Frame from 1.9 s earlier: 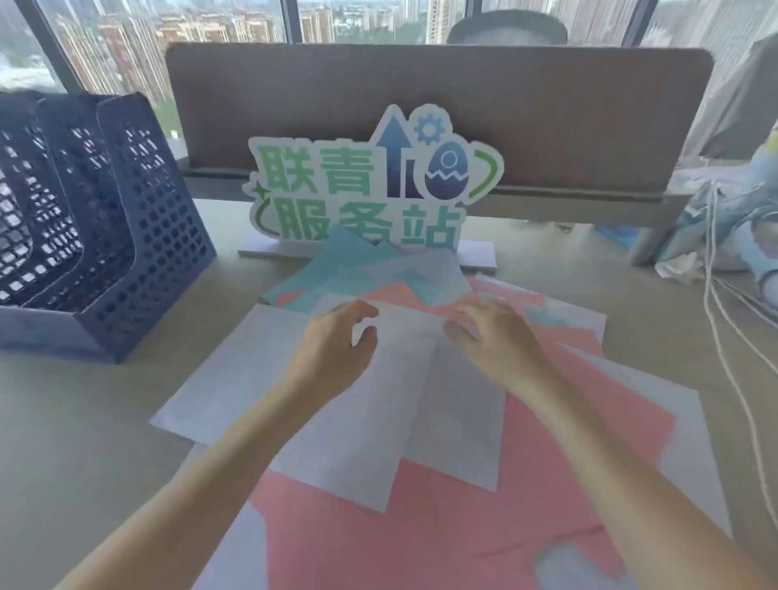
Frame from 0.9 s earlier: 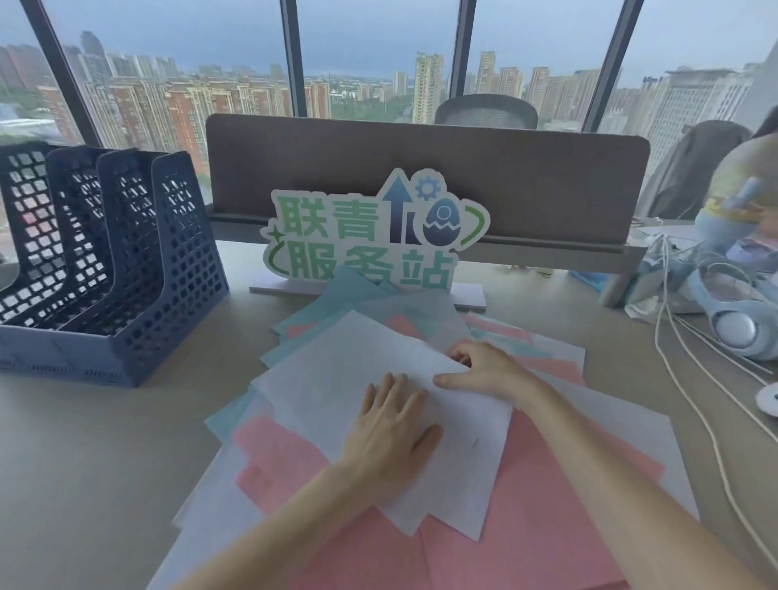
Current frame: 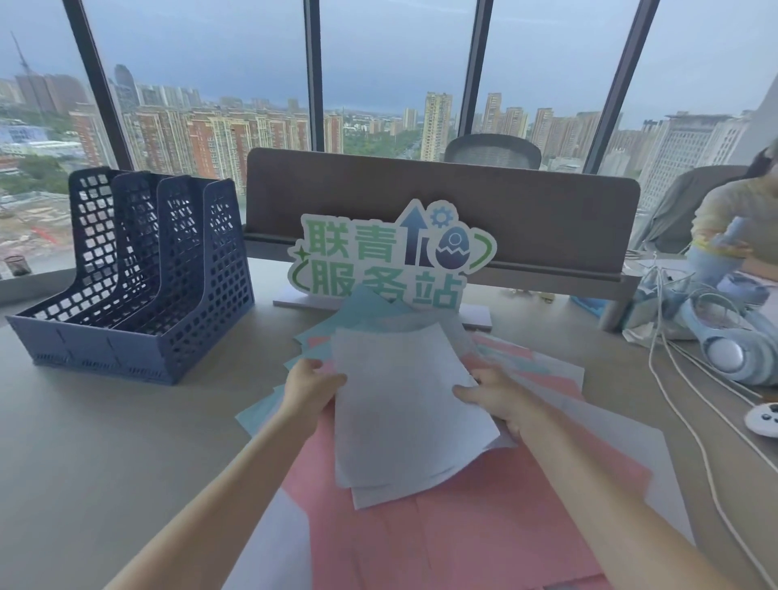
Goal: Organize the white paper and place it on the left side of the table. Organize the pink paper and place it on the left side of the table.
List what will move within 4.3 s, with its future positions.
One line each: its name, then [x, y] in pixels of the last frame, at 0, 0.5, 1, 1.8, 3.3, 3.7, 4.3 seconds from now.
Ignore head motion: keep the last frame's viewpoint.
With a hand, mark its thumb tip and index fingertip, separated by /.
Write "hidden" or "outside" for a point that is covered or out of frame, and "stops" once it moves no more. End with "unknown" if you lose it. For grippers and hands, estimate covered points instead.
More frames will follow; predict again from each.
white paper stack: [405, 408] [357, 390] [145, 429] outside outside stops
pink paper stack: [462, 523] [462, 523] [462, 523] [462, 523] [461, 479] [467, 488] [442, 467]
left hand: [350, 382]/[333, 368] [295, 383]/[309, 378] [81, 411]/[105, 410] outside [381, 416]/[358, 378] [407, 423]/[404, 406] [373, 367]/[360, 379]
right hand: [451, 390]/[450, 388] [409, 378]/[403, 382] [237, 404]/[231, 405] outside [464, 401]/[488, 396] [467, 408]/[496, 404] [464, 426]/[474, 414]

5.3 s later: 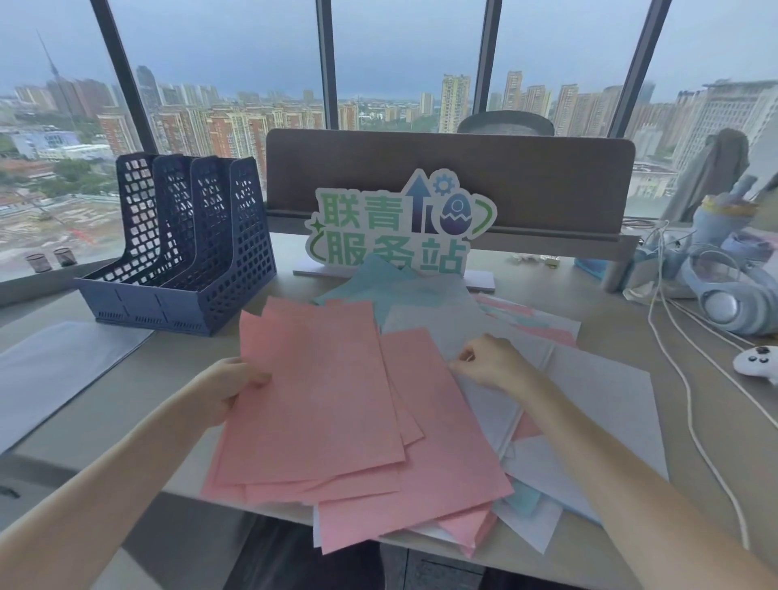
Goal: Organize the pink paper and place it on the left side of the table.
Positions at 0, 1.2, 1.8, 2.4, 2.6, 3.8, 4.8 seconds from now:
pink paper stack: [322, 395] [373, 341] [392, 265] [389, 280] [391, 279] [130, 369] [74, 403]
left hand: [263, 386]/[273, 375] [331, 331]/[333, 338] [348, 254]/[346, 245] [354, 247]/[357, 243] [360, 281]/[363, 274] [72, 346]/[87, 342] outside/[18, 364]
right hand: [450, 364]/[466, 371] [416, 333]/[418, 291] [440, 243]/[457, 213] [449, 205]/[481, 131] [447, 204]/[482, 141] [219, 379]/[205, 378] [148, 399]/[143, 395]

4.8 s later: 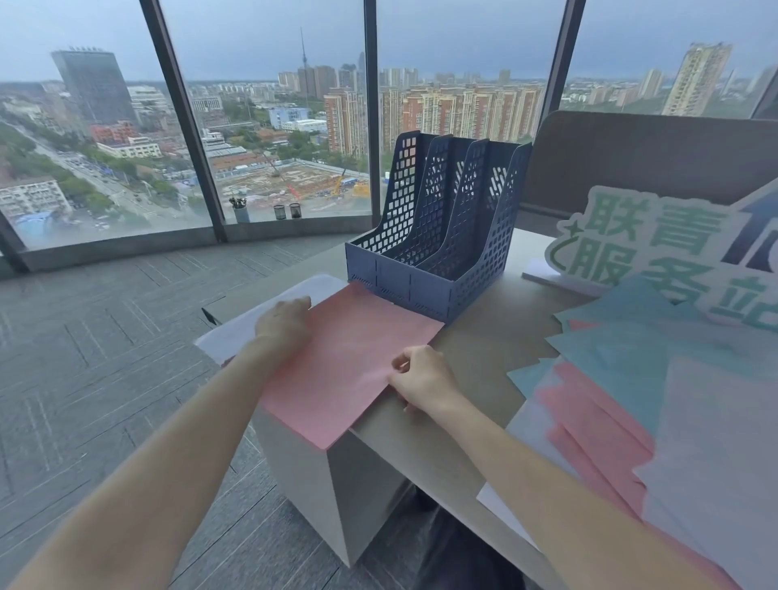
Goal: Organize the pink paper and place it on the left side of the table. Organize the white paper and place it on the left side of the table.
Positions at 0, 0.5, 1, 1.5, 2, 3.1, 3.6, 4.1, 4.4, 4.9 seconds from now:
pink paper stack: [344, 359] outside stops
white paper stack: [717, 456] [717, 456] [717, 456] outside [742, 490] [729, 466] [753, 480] [750, 481] outside [763, 479]
left hand: [297, 327]/[307, 309] [396, 320]/[404, 320] [677, 407]/[661, 400] [760, 452]/[715, 405] [702, 422]/[683, 405] [678, 398]/[678, 390] [715, 430]/[692, 406] [710, 420]/[708, 389] [759, 412]/[744, 392] [740, 390]/[743, 383]
right hand: [399, 377]/[393, 370] [458, 361]/[456, 362] outside outside outside outside outside outside outside outside

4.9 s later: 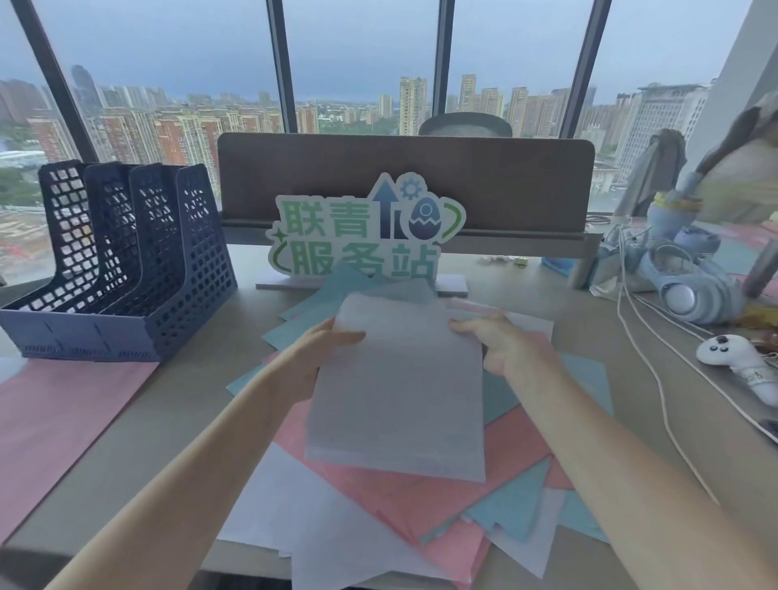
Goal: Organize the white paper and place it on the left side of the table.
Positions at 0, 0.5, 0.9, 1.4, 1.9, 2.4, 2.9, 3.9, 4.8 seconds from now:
pink paper stack: [58, 426] [58, 426] [58, 426] [58, 426] [58, 426] [58, 426] [58, 426] outside outside
white paper stack: [399, 387] [403, 265] [402, 277] [390, 276] [221, 322] outside outside outside outside
white paper sheet: [399, 383] [399, 268] [391, 274] [365, 279] [151, 339] outside outside outside outside
left hand: [363, 332]/[371, 325] [356, 297]/[358, 269] [367, 313]/[372, 313] [360, 330]/[364, 330] [176, 377]/[188, 361] outside outside outside outside
right hand: [445, 331]/[445, 324] [464, 254]/[460, 228] [453, 278]/[452, 275] [441, 304]/[433, 299] [294, 331]/[280, 321] [34, 459]/[21, 500] [6, 493]/[8, 518] [114, 455]/[87, 437] [103, 472]/[80, 460]

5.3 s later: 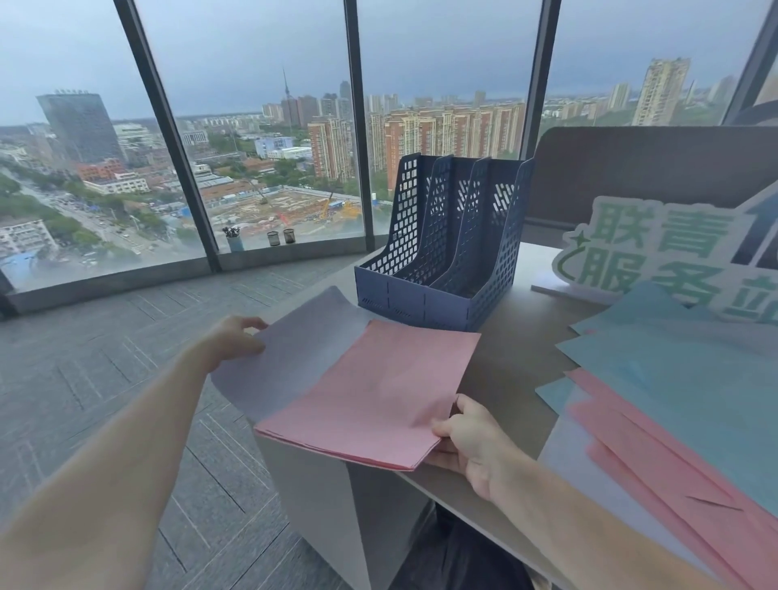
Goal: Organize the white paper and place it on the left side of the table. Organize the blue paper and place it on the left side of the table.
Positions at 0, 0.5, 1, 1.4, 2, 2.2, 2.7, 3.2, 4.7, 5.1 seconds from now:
white paper stack: [292, 353] [304, 356] [471, 337] stops
blue paper stack: [693, 401] [693, 401] [693, 401] [693, 401] outside outside outside outside outside outside
left hand: [255, 348]/[269, 335] [273, 354]/[267, 333] [396, 318]/[402, 321] [657, 394]/[655, 396] [741, 472]/[740, 434] [736, 466]/[721, 425] [648, 413]/[653, 408] [724, 421]/[705, 370] outside outside/[760, 381]
right hand: [434, 427]/[421, 406] [434, 417]/[421, 414] [494, 399]/[504, 377] [766, 412]/[765, 406] outside outside outside outside outside outside

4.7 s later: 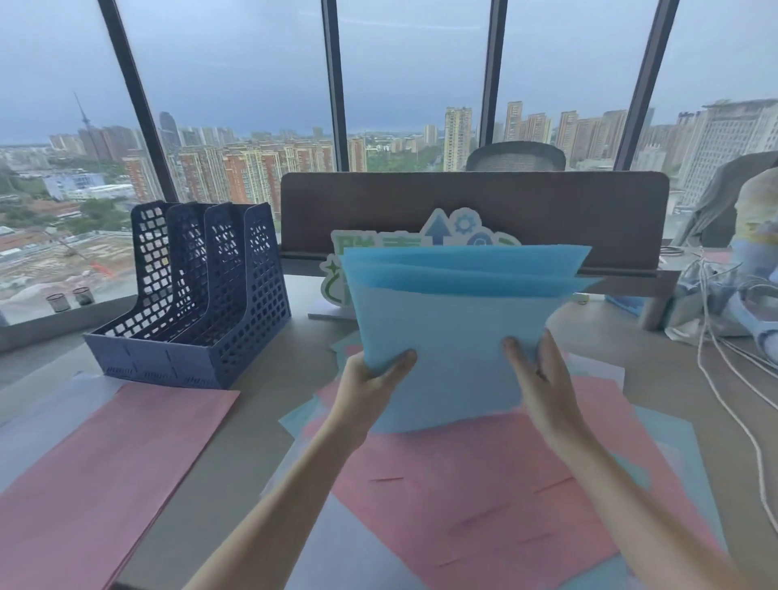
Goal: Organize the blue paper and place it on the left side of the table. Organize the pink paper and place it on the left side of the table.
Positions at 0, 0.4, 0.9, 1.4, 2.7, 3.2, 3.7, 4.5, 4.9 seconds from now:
blue paper stack: [456, 335] [443, 311] [430, 324] [180, 466] [177, 491] stops
pink paper stack: [468, 493] [468, 493] [468, 493] [468, 493] [445, 451] [434, 456] [410, 457] [446, 282] [467, 317]
left hand: [418, 352]/[416, 352] [401, 344]/[387, 372] [403, 372]/[404, 382] [172, 436]/[185, 434] [356, 445]/[347, 432] [371, 437]/[370, 420] [352, 444]/[345, 447] [385, 315]/[387, 293] [407, 298]/[397, 281]
right hand: [511, 333]/[513, 331] [500, 329]/[495, 328] [489, 364]/[481, 348] [322, 420]/[331, 365] [483, 407]/[506, 400] [472, 432]/[481, 394] [432, 413]/[445, 421] [511, 306]/[515, 287] [534, 261]/[532, 252]

